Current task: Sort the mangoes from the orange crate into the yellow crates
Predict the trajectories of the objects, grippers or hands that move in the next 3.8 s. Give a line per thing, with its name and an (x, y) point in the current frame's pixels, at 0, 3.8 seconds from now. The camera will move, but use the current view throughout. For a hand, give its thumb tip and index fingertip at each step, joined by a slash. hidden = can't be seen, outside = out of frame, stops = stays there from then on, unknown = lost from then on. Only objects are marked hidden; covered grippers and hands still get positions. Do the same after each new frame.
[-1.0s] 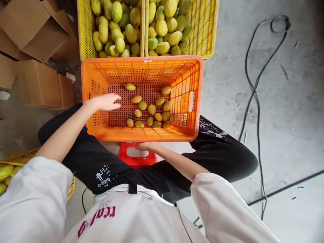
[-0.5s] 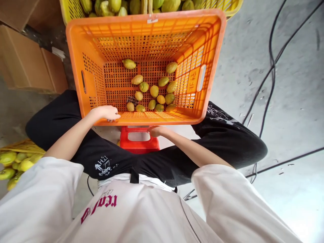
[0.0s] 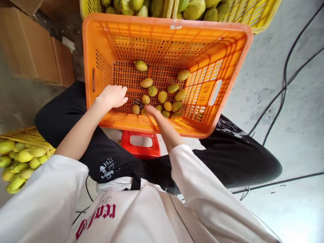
left hand: (128, 97)/(126, 92) (128, 108)/(128, 106)
right hand: (144, 113)/(144, 108) (149, 88)/(149, 83)

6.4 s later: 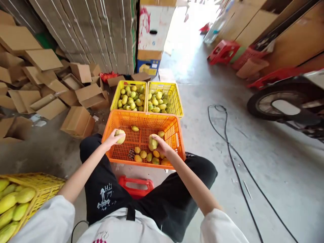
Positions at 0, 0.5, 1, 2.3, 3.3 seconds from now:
pale yellow mango: (120, 136) (124, 144) (126, 147) stops
yellow-green mango: (153, 142) (152, 150) stops
left hand: (126, 135)/(121, 133) (126, 141)/(125, 141) (128, 141)/(127, 141) (126, 139)/(127, 143) (130, 143)/(128, 143)
right hand: (154, 137)/(153, 137) (151, 144)/(152, 144) (151, 143)/(148, 147) stops

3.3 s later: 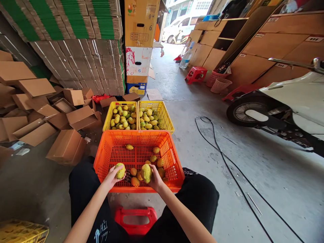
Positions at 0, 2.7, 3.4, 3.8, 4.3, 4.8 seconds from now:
left hand: (124, 166)/(122, 166) (119, 163)/(120, 164) (118, 162)/(119, 161) (120, 163)/(120, 163) (116, 163)/(121, 161) (121, 164)/(121, 163)
right hand: (148, 164)/(146, 168) (146, 166)/(142, 169) (140, 168)/(139, 171) (146, 164)/(141, 167) (146, 163)/(144, 165) (147, 162)/(146, 165)

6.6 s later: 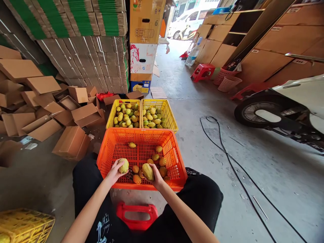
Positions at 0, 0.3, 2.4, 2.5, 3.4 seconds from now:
left hand: (124, 161)/(123, 160) (125, 162)/(122, 161) (127, 164)/(126, 163) (127, 164)/(126, 164) (127, 164)/(128, 164)

